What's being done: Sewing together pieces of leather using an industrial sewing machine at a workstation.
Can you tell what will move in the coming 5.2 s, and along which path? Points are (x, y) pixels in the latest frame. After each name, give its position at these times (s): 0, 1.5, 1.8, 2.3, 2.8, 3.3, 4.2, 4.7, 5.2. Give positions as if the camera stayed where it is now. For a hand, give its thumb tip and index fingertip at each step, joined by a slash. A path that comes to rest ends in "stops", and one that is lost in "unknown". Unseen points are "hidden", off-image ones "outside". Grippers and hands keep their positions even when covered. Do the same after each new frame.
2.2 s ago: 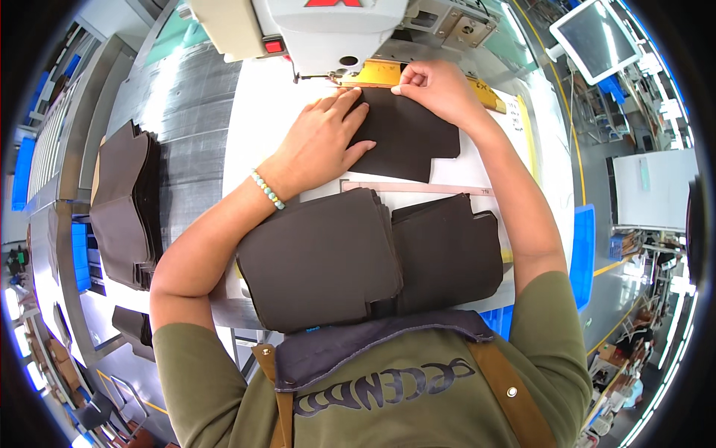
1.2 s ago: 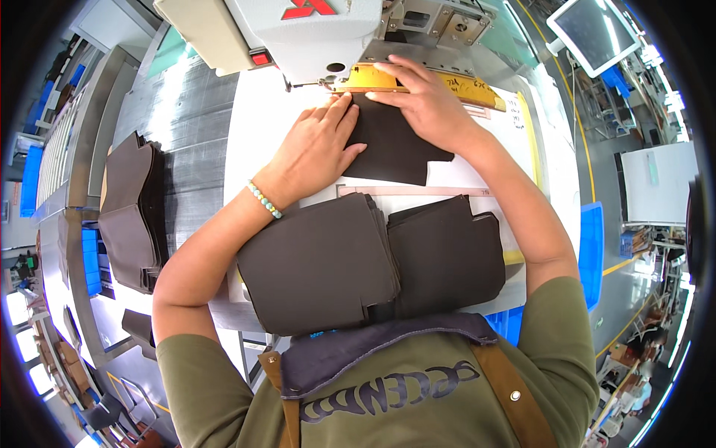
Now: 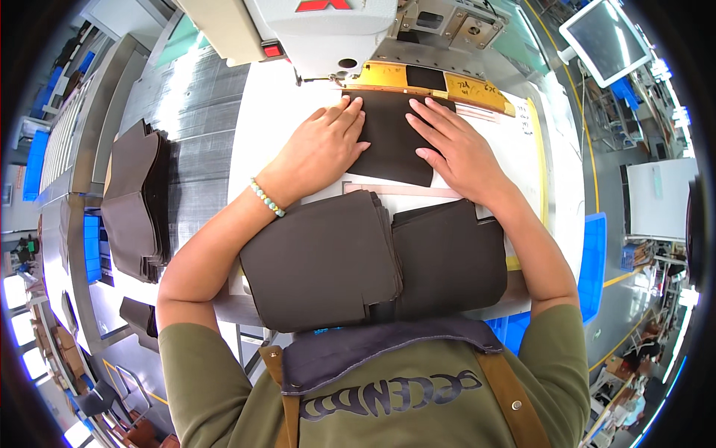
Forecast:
dark brown notched leather panel: (396, 137) (399, 136) (401, 137) (400, 138) (397, 142) (397, 141) (395, 137) (456, 142) (374, 146)
left hand: (360, 145)/(359, 115) (356, 144)/(357, 110) (356, 141)/(357, 108) (352, 139)/(353, 108) (390, 154)/(397, 114) (410, 151)/(415, 112) (305, 110)/(309, 101) (412, 116)/(411, 119) (323, 112)/(333, 99)
right hand: (420, 151)/(411, 118) (454, 152)/(448, 120) (457, 152)/(448, 120) (456, 154)/(447, 118) (451, 156)/(443, 120) (450, 157)/(440, 122) (492, 237)/(494, 217) (485, 240)/(490, 232) (493, 246)/(498, 242)

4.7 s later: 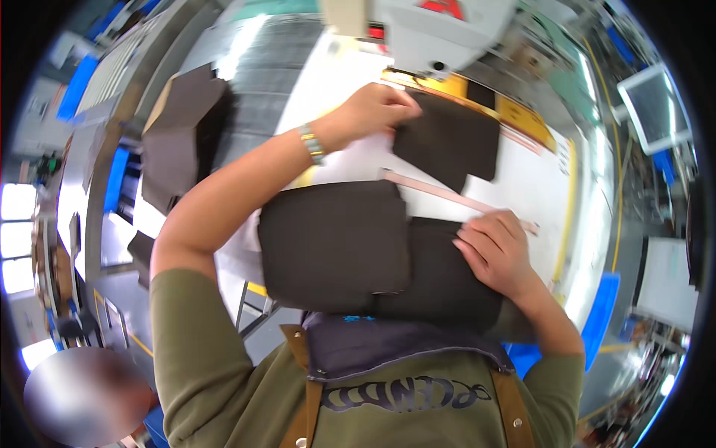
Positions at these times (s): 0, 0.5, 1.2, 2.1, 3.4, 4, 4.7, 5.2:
dark brown notched leather panel: (445, 139) (364, 119) (171, 137) stops
black notched leather piece: (445, 271) (445, 271) (445, 271) (525, 229) (484, 118) (455, 109) (454, 108) (461, 110)
left hand: (416, 113)/(417, 117) (333, 91)/(345, 82) (136, 157)/(138, 137) (173, 115)/(175, 101) (448, 162)/(459, 105) (426, 162)/(440, 130) (423, 158)/(436, 118) (398, 128)/(397, 103)
right hand: (460, 245)/(465, 236) (466, 253)/(471, 248) (463, 249)/(467, 246) (561, 202)/(558, 197) (543, 177)/(537, 154) (485, 174)/(495, 132) (484, 175)/(495, 137) (483, 181)/(481, 162)

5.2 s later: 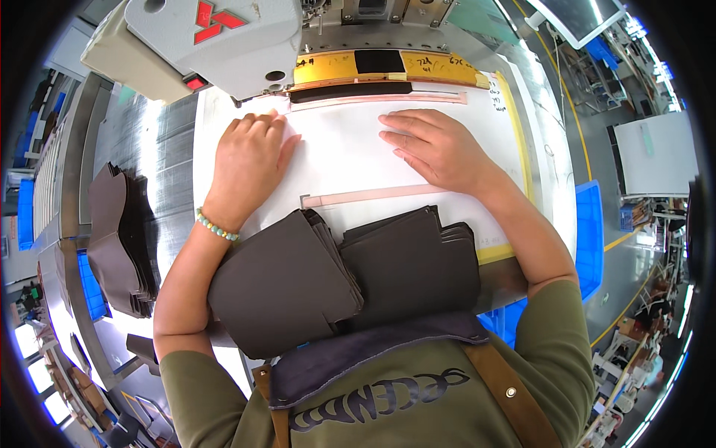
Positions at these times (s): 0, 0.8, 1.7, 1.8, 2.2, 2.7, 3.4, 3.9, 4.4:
dark brown notched leather panel: (284, 283) (284, 283) (286, 288) (286, 286) (365, 146) (365, 138) stops
left hand: (293, 141)/(282, 117) (244, 230)/(235, 189) (238, 225)/(235, 190) (244, 220)/(241, 185) (250, 160)/(245, 142) (326, 160)/(320, 120) (317, 156)/(313, 111) (319, 156)/(321, 114) (319, 155)/(319, 110)
right hand: (400, 154)/(389, 136) (411, 145)/(393, 134) (303, 227)/(301, 219) (304, 227)/(306, 221) (410, 100)/(408, 98) (407, 91)/(403, 90) (398, 88)/(399, 86) (400, 90)/(405, 87) (405, 129)/(393, 109)

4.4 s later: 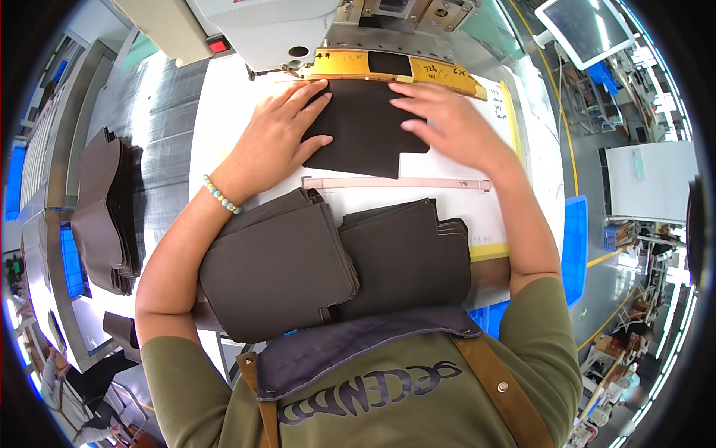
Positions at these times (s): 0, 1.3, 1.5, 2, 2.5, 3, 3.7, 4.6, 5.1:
left hand: (321, 139)/(327, 95) (321, 135)/(324, 99) (323, 138)/(324, 102) (321, 138)/(322, 104) (324, 135)/(323, 101) (324, 135)/(324, 101) (358, 140)/(365, 104) (319, 132)/(319, 90) (293, 123)/(294, 106)
right hand: (408, 123)/(399, 103) (430, 121)/(419, 102) (432, 122)/(422, 104) (432, 122)/(417, 104) (438, 120)/(416, 102) (431, 124)/(411, 103) (422, 120)/(406, 102) (454, 166)/(440, 144) (438, 244)/(422, 227)

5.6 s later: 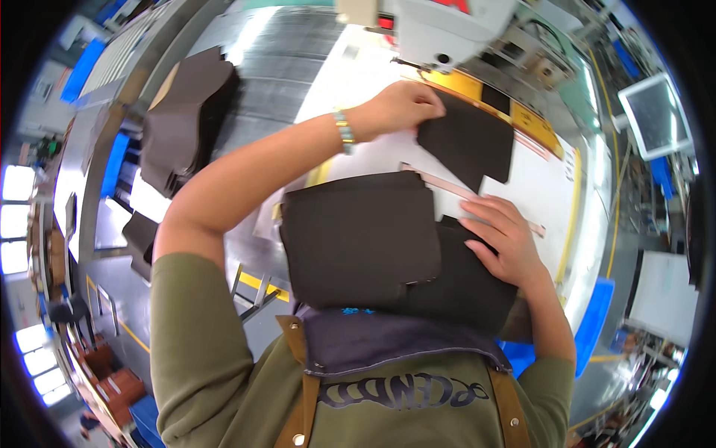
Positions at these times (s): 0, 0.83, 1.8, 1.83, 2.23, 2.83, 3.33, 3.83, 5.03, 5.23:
dark brown notched leather panel: (465, 139) (175, 109) (177, 124) (181, 120) (185, 113) (184, 116) stops
black notched leather piece: (468, 280) (468, 280) (468, 280) (468, 280) (468, 280) (456, 287) (560, 209) (509, 136) (461, 106) (459, 104)
left hand: (440, 115)/(440, 119) (135, 126)/(138, 106) (152, 120)/(151, 102) (151, 113)/(150, 98) (182, 93)/(191, 83) (242, 83)/(252, 67) (350, 121)/(366, 99) (469, 179)/(495, 161) (434, 155)/(453, 124) (436, 153)/(447, 122)
right hand: (470, 246)/(466, 225) (481, 240)/(478, 221) (480, 239)/(477, 220) (480, 239)/(477, 220) (513, 250)/(511, 233) (494, 258)/(501, 250) (589, 191)/(586, 187) (550, 94)/(542, 85) (497, 164)/(498, 129) (498, 163)/(498, 128)

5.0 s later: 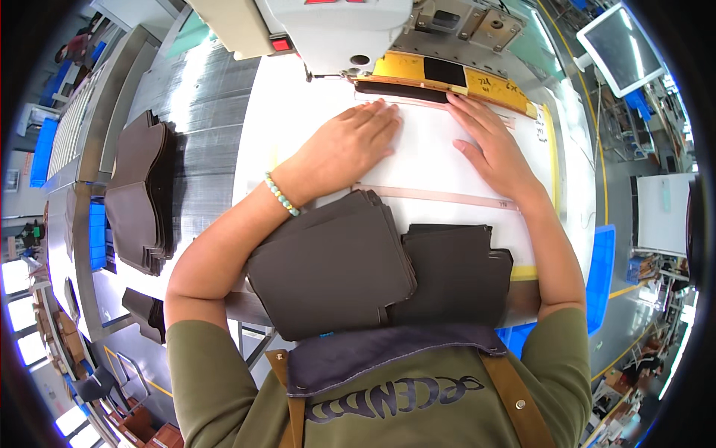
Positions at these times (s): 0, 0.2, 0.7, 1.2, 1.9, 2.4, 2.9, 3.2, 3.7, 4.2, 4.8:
left hand: (387, 153)/(398, 115) (388, 150)/(391, 115) (386, 144)/(392, 107) (350, 163)/(356, 146) (298, 188)/(302, 168) (301, 198)/(307, 179) (336, 202)/(334, 202) (356, 195)/(354, 196) stops
right hand: (457, 141)/(449, 105) (457, 141)/(448, 103) (456, 140)/(448, 106) (457, 148)/(448, 136) (368, 228)/(364, 210) (370, 227)/(372, 214) (379, 228)/(386, 211) (396, 230)/(404, 216) stops

